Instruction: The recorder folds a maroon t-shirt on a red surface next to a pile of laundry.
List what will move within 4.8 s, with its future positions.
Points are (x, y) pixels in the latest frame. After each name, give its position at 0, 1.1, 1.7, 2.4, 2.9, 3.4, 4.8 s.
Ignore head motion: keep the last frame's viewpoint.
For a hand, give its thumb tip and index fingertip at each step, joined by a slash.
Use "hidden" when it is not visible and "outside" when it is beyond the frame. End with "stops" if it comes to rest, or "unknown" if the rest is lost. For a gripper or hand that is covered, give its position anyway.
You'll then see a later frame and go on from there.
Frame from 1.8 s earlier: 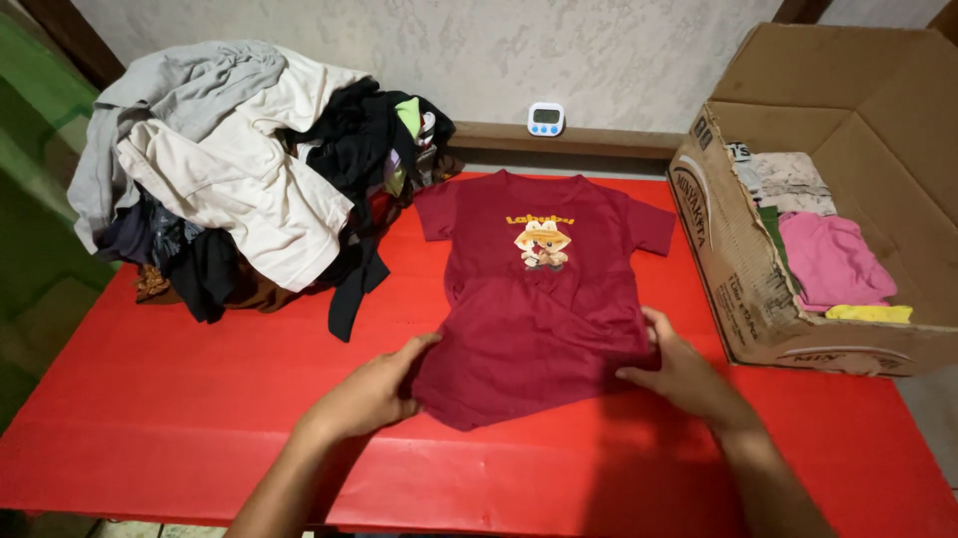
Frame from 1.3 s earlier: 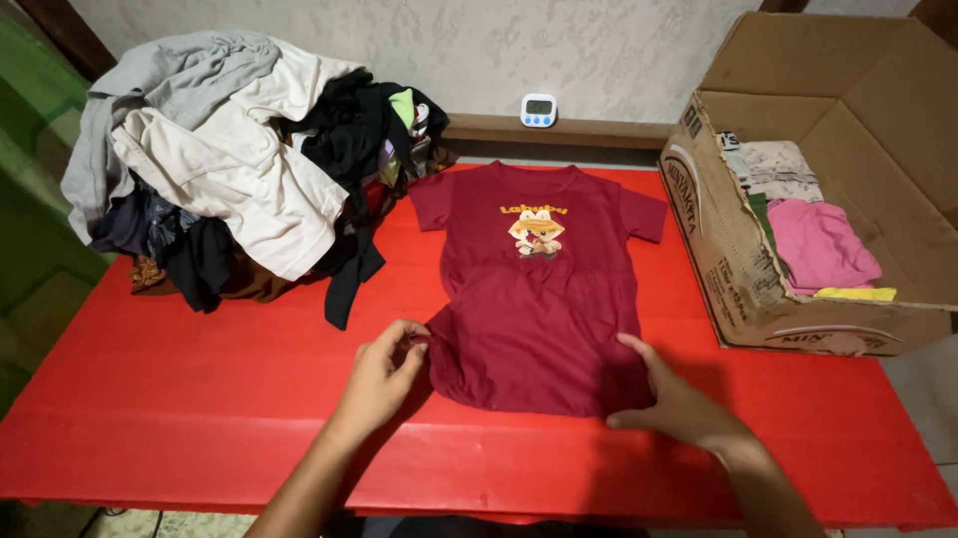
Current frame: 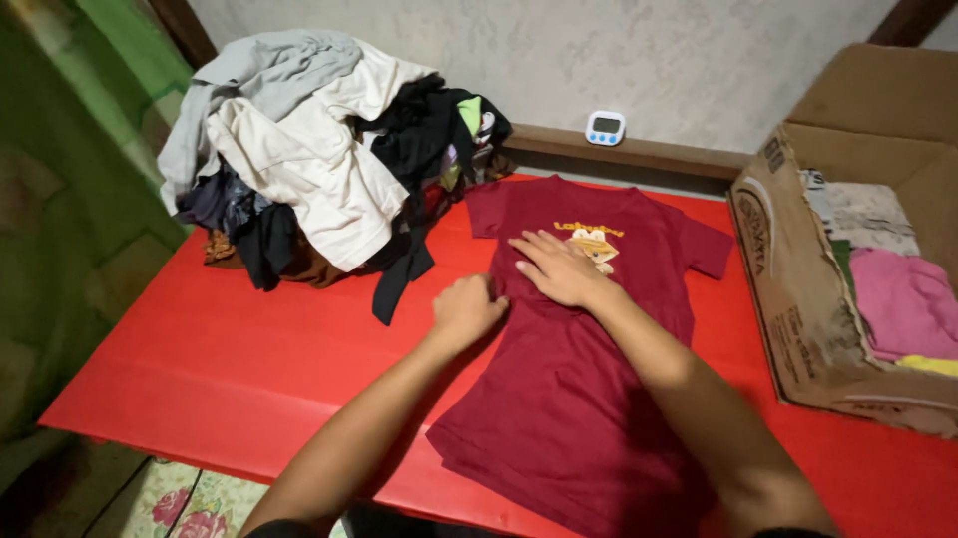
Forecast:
maroon t-shirt with cartoon print: (587, 336) (562, 321) (557, 330) (572, 351) (576, 364) (571, 378) (570, 349)
left hand: (509, 299)/(486, 294) (471, 333)/(460, 313) (396, 395)/(388, 390) (520, 377)/(519, 338) (647, 401)/(668, 375) (653, 398)/(666, 363) (536, 295)/(532, 269)
right hand: (520, 267)/(515, 241) (496, 252)/(506, 217) (496, 256)/(506, 219) (555, 348)/(563, 298) (605, 525)/(646, 531) outside (625, 316)/(646, 288)

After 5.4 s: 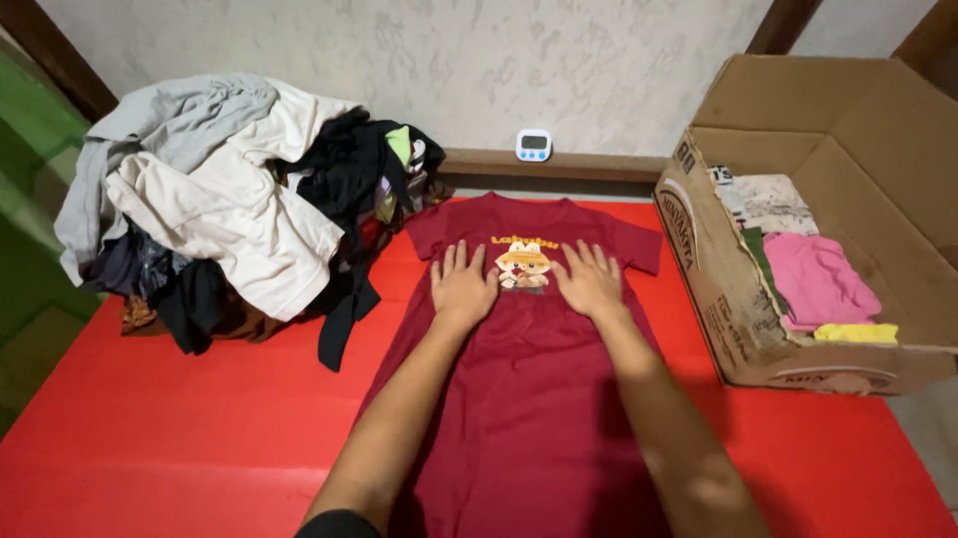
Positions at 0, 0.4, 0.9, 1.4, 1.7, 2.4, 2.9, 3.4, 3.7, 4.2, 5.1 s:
maroon t-shirt with cartoon print: (521, 351) (522, 356) (527, 340) (524, 337) (524, 336) (520, 353) (527, 379) (526, 394) (526, 405) (523, 420) (531, 409)
left hand: (496, 269)/(478, 245) (477, 239)/(454, 219) (479, 218)/(467, 193) (462, 219)/(457, 195) (464, 224)/(458, 201) (491, 349)/(487, 308) (483, 370)/(486, 328) outside/(460, 493) outside outside outside/(444, 511)
right hand: (554, 261)/(568, 240) (583, 236)/(594, 222) (566, 232)/(587, 204) (562, 237)/(584, 202) (558, 233)/(582, 202) (547, 359)/(564, 308) (572, 383)/(582, 330) outside outside outside outside

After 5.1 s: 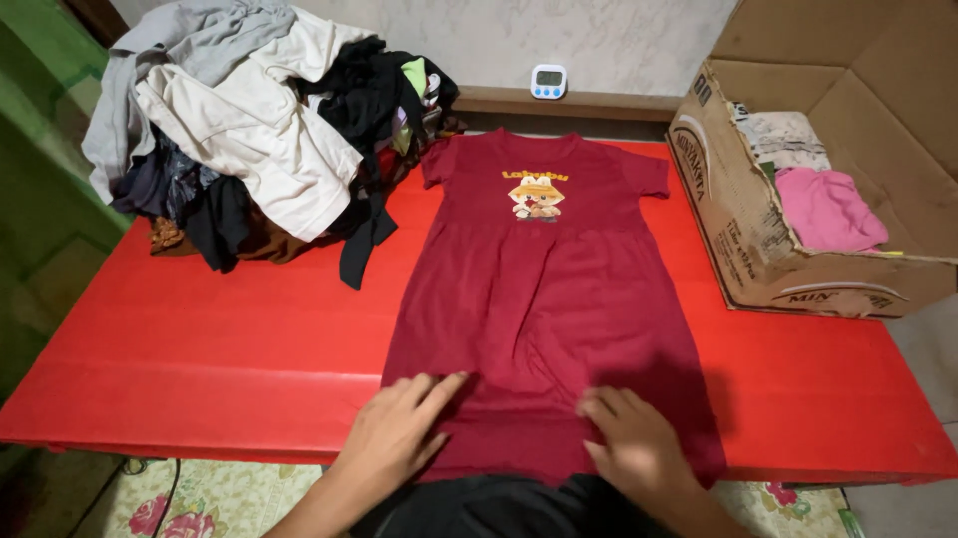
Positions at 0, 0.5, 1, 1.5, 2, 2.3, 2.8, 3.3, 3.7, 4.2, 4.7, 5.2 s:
maroon t-shirt with cartoon print: (539, 291) (541, 289) (540, 286) (534, 291) (536, 298) (537, 296) (534, 295) (537, 289) (533, 267) (533, 248) (525, 229) (524, 220)
left hand: (442, 435)/(460, 371) (371, 440)/(377, 394) (378, 388)/(371, 374) (367, 417)/(360, 389) (338, 427)/(339, 387) (333, 440)/(349, 394) (353, 480)/(356, 423) (513, 224)/(494, 193) (508, 194)/(489, 163) (502, 179)/(477, 155) (440, 143)/(409, 141) (434, 139)/(414, 130)
right hand: (589, 443)/(582, 410) (650, 445)/(654, 425) (468, 424)/(463, 359) (654, 461)/(648, 416) (694, 471)/(680, 425) (760, 484)/(739, 424) (723, 497)/(720, 448) (577, 214)/(588, 193) (559, 192)/(579, 165) (555, 177)/(575, 151) (440, 112)/(447, 111) (412, 125)/(441, 128)

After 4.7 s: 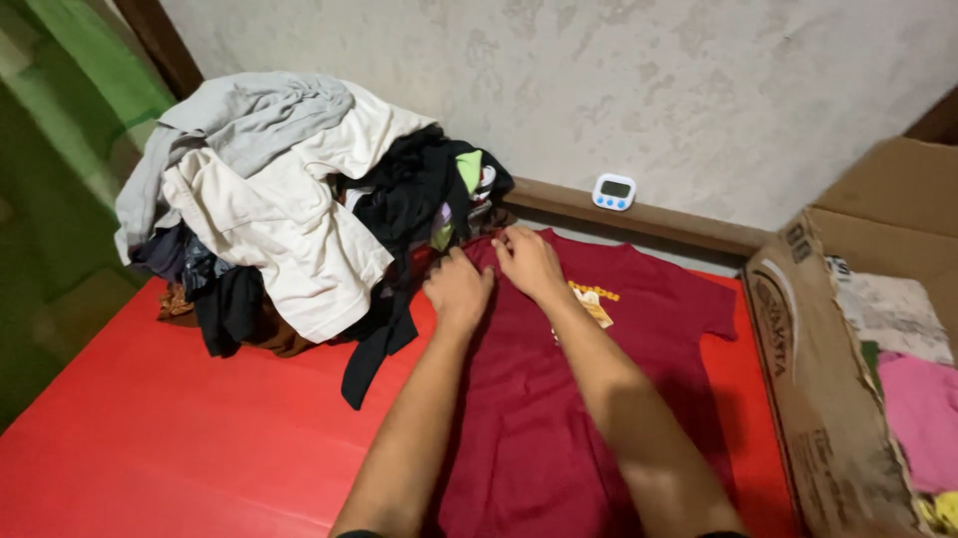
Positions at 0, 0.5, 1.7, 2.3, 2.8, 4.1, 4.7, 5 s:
maroon t-shirt with cartoon print: (569, 386) (568, 373) (562, 385) (562, 385) (563, 386) (568, 379) (570, 390) (576, 410)
left hand: (489, 267)/(456, 258) (483, 264)/(463, 250) (512, 285)/(513, 268) (523, 291)/(519, 274) (489, 282)/(484, 267) (523, 284)/(511, 249) (529, 297)/(510, 263) (593, 322)/(582, 280)
right hand: (495, 238)/(503, 235) (462, 241)/(493, 244) (505, 252)/(525, 214) (535, 235)/(534, 210) (524, 247)/(519, 235) (514, 232)/(507, 221) (532, 241)/(546, 212) (670, 282)/(689, 265)

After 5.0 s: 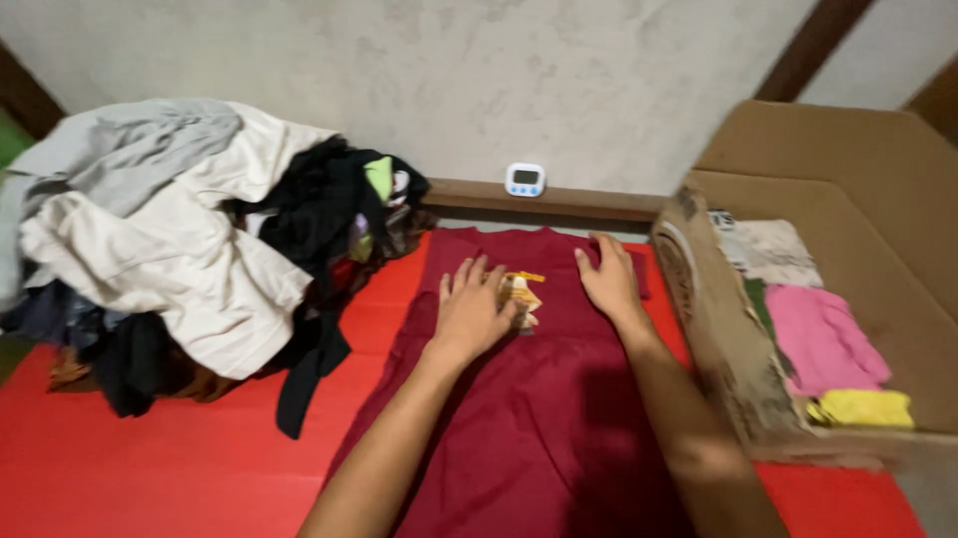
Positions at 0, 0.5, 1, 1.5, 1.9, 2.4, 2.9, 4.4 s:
maroon t-shirt with cartoon print: (512, 389) (518, 378) (526, 365) (535, 360) (527, 365) (526, 366) (524, 368) (508, 373)
left hand: (513, 302)/(497, 264) (617, 284)/(614, 274) (647, 258)/(658, 244) (644, 235)/(646, 231) (604, 238)/(594, 233) (597, 251)/(601, 244) (613, 270)/(612, 241) (465, 214)/(438, 219)
right hand: (578, 251)/(593, 233) (633, 280)/(649, 264) (638, 283)/(657, 259) (635, 277)/(668, 259) (611, 293)/(612, 279) (597, 295)/(603, 291) (608, 297)/(611, 288) (563, 227)/(589, 247)

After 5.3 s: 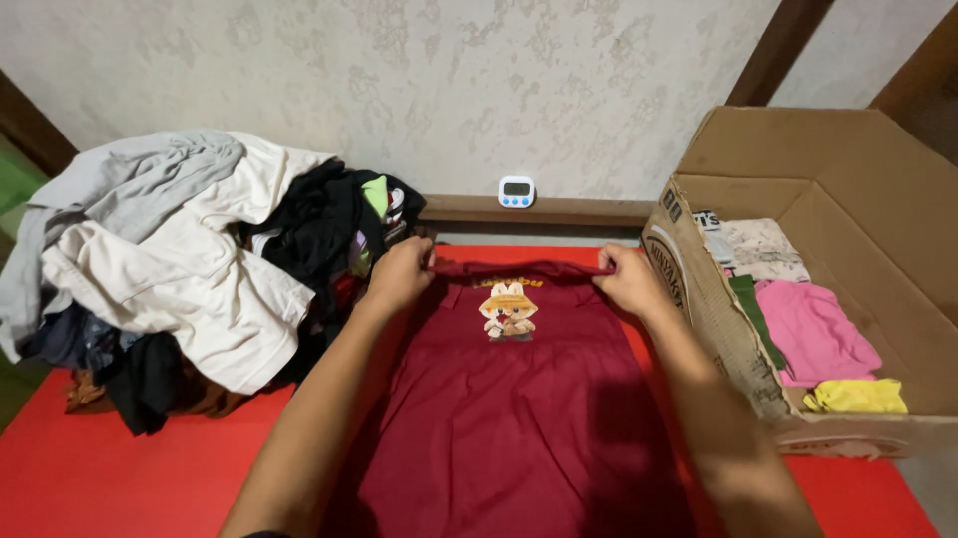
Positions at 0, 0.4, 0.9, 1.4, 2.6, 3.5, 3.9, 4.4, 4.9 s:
maroon t-shirt with cartoon print: (512, 395) (517, 430) (517, 451) (516, 438) (521, 356) (518, 360) stops
left hand: (428, 271)/(426, 263) (427, 341)/(436, 322) (437, 368)/(436, 354) (468, 299)/(450, 305) (514, 233)/(502, 230) (522, 238)/(510, 251) (483, 233)/(470, 233) (462, 232)/(454, 248) (471, 233)/(457, 235)
right hand: (598, 279)/(608, 269) (613, 344)/(616, 328) (612, 379)/(616, 370) (563, 300)/(579, 304) (541, 227)/(549, 229) (528, 235)/(537, 249) (509, 236)/(519, 236) (466, 232)/(480, 251) (485, 235)/(499, 242)

